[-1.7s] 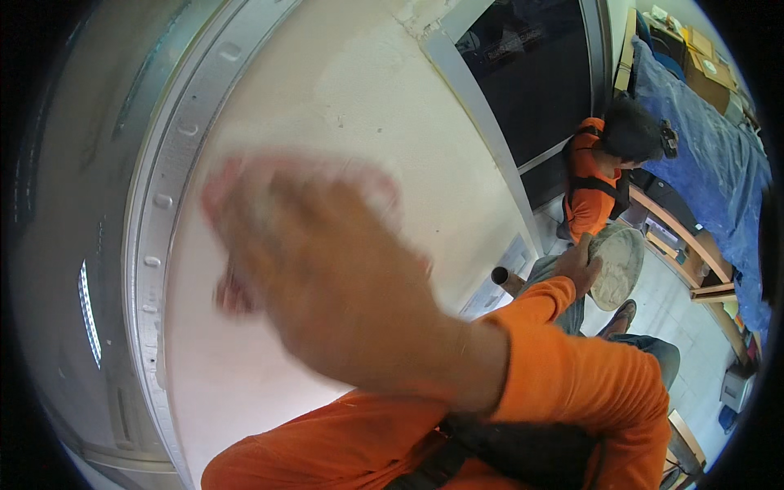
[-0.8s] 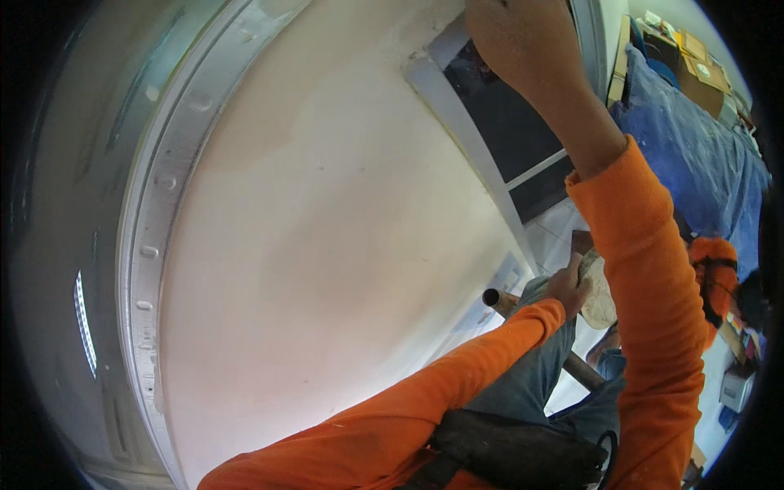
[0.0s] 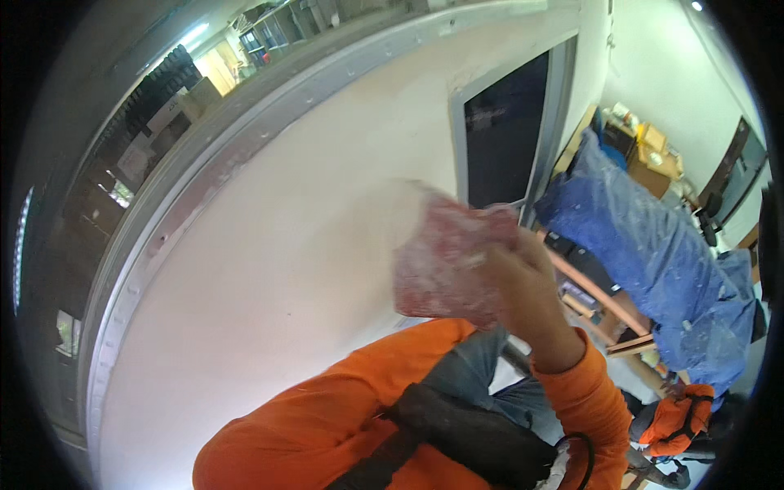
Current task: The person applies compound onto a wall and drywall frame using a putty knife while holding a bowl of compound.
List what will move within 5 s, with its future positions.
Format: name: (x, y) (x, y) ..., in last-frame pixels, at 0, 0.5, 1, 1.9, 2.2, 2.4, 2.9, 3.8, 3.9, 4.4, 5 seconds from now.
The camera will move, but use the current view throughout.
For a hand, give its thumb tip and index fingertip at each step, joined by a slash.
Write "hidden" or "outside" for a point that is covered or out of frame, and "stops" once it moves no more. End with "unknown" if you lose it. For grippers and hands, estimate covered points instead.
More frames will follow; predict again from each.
red plastic putty knife: (453, 263) (516, 203) (561, 67) outside hidden outside (300, 52) (138, 337) (147, 329) (97, 372) (631, 283)
round bowl of compound: (417, 366) (315, 408) (307, 467) (303, 478) (310, 473) (309, 475) (313, 474) (312, 472) (307, 475) (306, 467) (255, 423)
left hand: (491, 293)/(491, 281) (295, 400)/(302, 384) (300, 479)/(297, 472) (318, 485)/(300, 474) (315, 487)/(298, 473) outside/(303, 478) (332, 484)/(314, 471) (320, 489)/(302, 475) (319, 488)/(299, 476) (300, 473)/(295, 466) (231, 409)/(239, 397)
right hand: (463, 275)/(449, 252) (553, 207)/(550, 188) (569, 117)/(578, 77) outside unknown

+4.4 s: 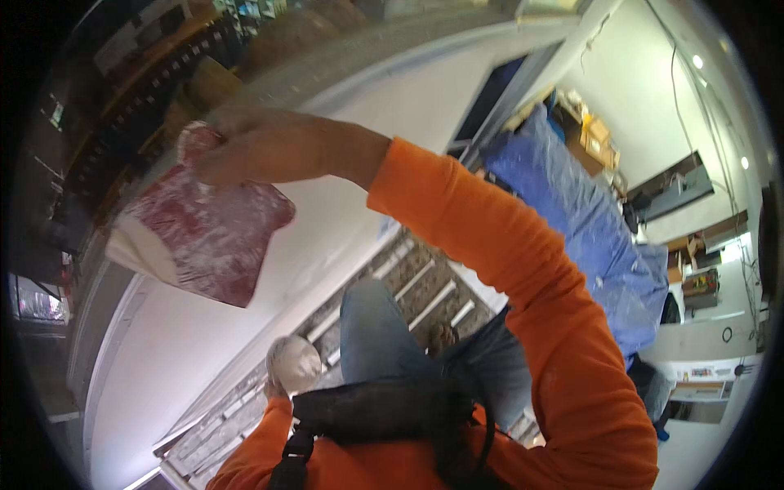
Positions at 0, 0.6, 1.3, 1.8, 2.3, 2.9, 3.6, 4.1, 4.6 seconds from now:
red plastic putty knife: (202, 233) (561, 201) (506, 284) (468, 294) (474, 303) (474, 180) (457, 64) (458, 69) (481, 88)
round bowl of compound: (295, 364) (313, 287) (439, 282) stops
left hand: (283, 377)/(274, 371) (250, 297)/(249, 287) (374, 260)/(368, 257) (364, 265)/(353, 275) (374, 277)/(360, 278) (379, 275)/(364, 276) stops
right hand: (207, 183)/(210, 193) (563, 210)/(558, 198) (505, 300)/(505, 295) (466, 308)/(471, 292) (469, 316)/(474, 300) (491, 201)/(489, 192) (440, 92)/(458, 69) (437, 94)/(451, 63) (469, 95)/(487, 80)

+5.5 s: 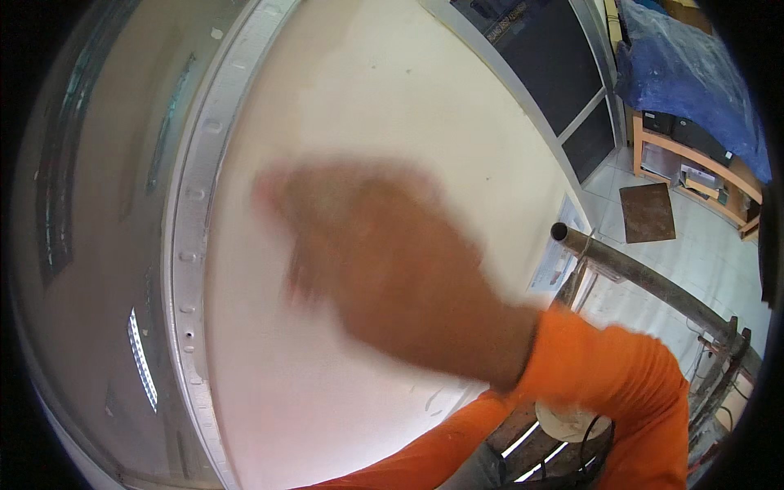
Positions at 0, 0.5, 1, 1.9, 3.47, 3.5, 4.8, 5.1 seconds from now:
red plastic putty knife: (349, 214) (350, 222) (351, 229) (300, 314) (298, 391) (299, 371) (326, 99) (356, 136)
right hand: (315, 235)/(309, 192) outside (285, 245)/(279, 226) (252, 367)/(246, 327) (262, 421)/(243, 377) (261, 399)/(243, 353) (292, 160)/(316, 115) (290, 178)/(293, 114)

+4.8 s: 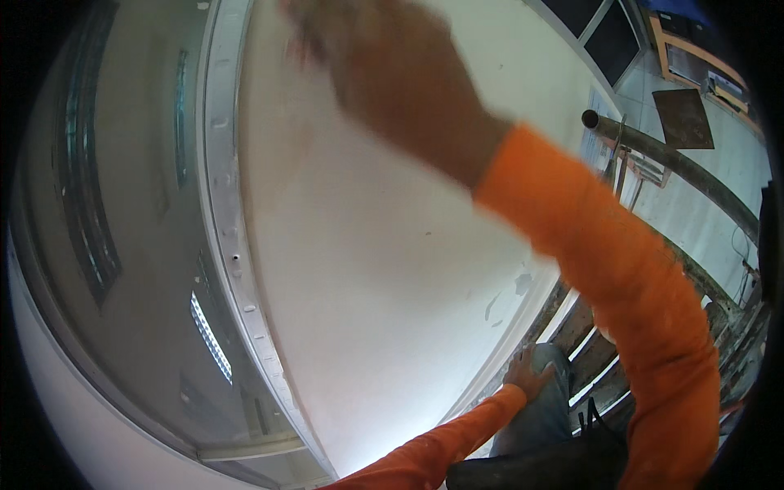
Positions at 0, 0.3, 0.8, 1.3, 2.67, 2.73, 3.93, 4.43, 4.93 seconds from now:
red plastic putty knife: (321, 27) (357, 48) (344, 228) (345, 340) hidden hidden (652, 355) (476, 316) (357, 283)
round bowl of compound: (603, 323) (603, 323) (603, 323) (603, 323) (604, 312) (607, 312) (636, 310) stops
left hand: (554, 366)/(537, 344) (555, 364)/(536, 342) (564, 371)/(549, 345) (562, 366)/(543, 341) (602, 311)/(609, 309) (611, 312)/(621, 313) (489, 360)/(501, 347) (294, 387)/(271, 370) (285, 360)/(265, 323)
right hand: (305, 83)/(317, 43) (307, 98)/(294, 46) outside (319, 384)/(299, 345) (647, 314)/(648, 306) (648, 322)/(649, 314) (656, 331)/(645, 310) (499, 313)/(492, 302) (354, 295)/(327, 279)

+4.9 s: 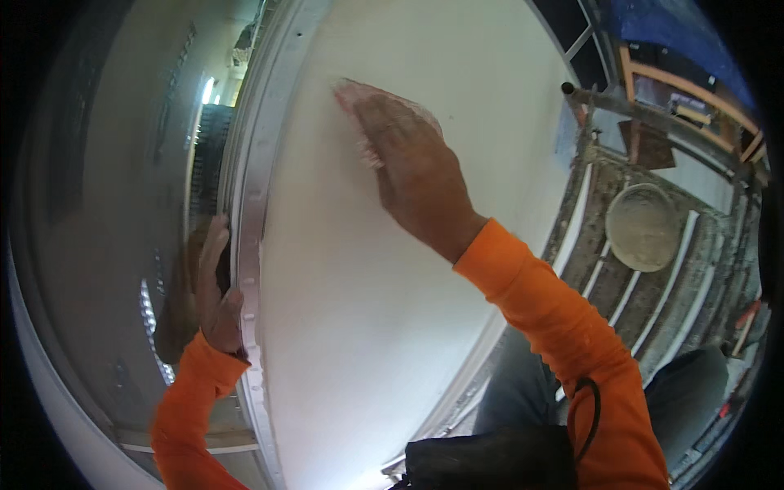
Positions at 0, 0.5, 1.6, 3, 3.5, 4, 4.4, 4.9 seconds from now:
red plastic putty knife: (386, 116) (344, 138) (379, 40) (378, 52) outside (355, 199) (369, 57) (378, 4)
left hand: (243, 280)/(228, 229) (242, 307)/(219, 234) (254, 303)/(204, 229) (240, 312)/(201, 240) (232, 307)/(203, 241) (245, 307)/(205, 238) (248, 303)/(209, 233) (245, 303)/(213, 237)
right hand: (373, 145)/(357, 100) (301, 176)/(308, 127) (366, 56)/(346, 33) (339, 77)/(332, 58) outside (317, 240)/(310, 220) (355, 72)/(344, 51) (389, 15)/(365, 2)

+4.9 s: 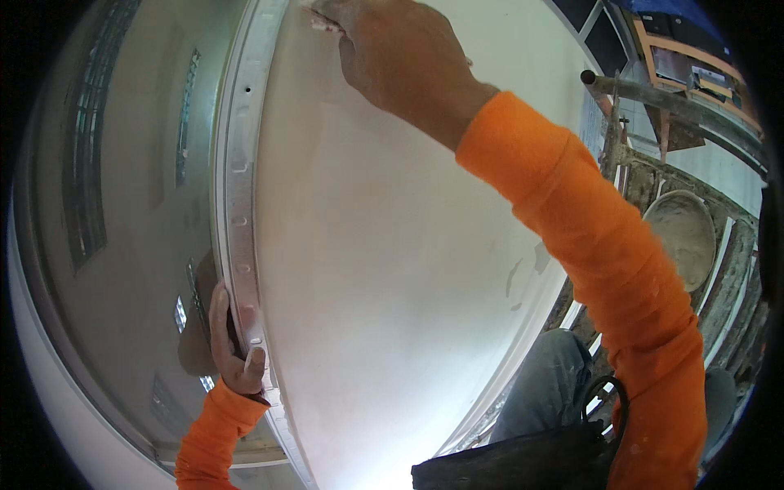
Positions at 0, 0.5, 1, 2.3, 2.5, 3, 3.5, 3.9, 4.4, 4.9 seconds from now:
red plastic putty knife: (343, 18) (342, 316) (324, 234) (344, 308) (359, 235) (364, 266) (362, 298) (350, 140) (369, 113) (343, 215)
left hand: (260, 355)/(224, 289) (234, 351)/(232, 289) (241, 349)/(224, 273) (236, 334)/(219, 277) (230, 331)/(214, 279) (234, 312)/(232, 281) (251, 327)/(219, 279) (246, 320)/(226, 275) (232, 328)/(221, 276) (232, 332)/(218, 278)
right hand: (358, 30)/(329, 17) (312, 365)/(304, 327) (292, 267)/(292, 218) (309, 356)/(292, 313) (302, 291)/(302, 246) (328, 326)/(305, 273) (326, 351)/(304, 316) (317, 168)/(301, 132) (312, 141)/(310, 96) (300, 285)/(281, 234)

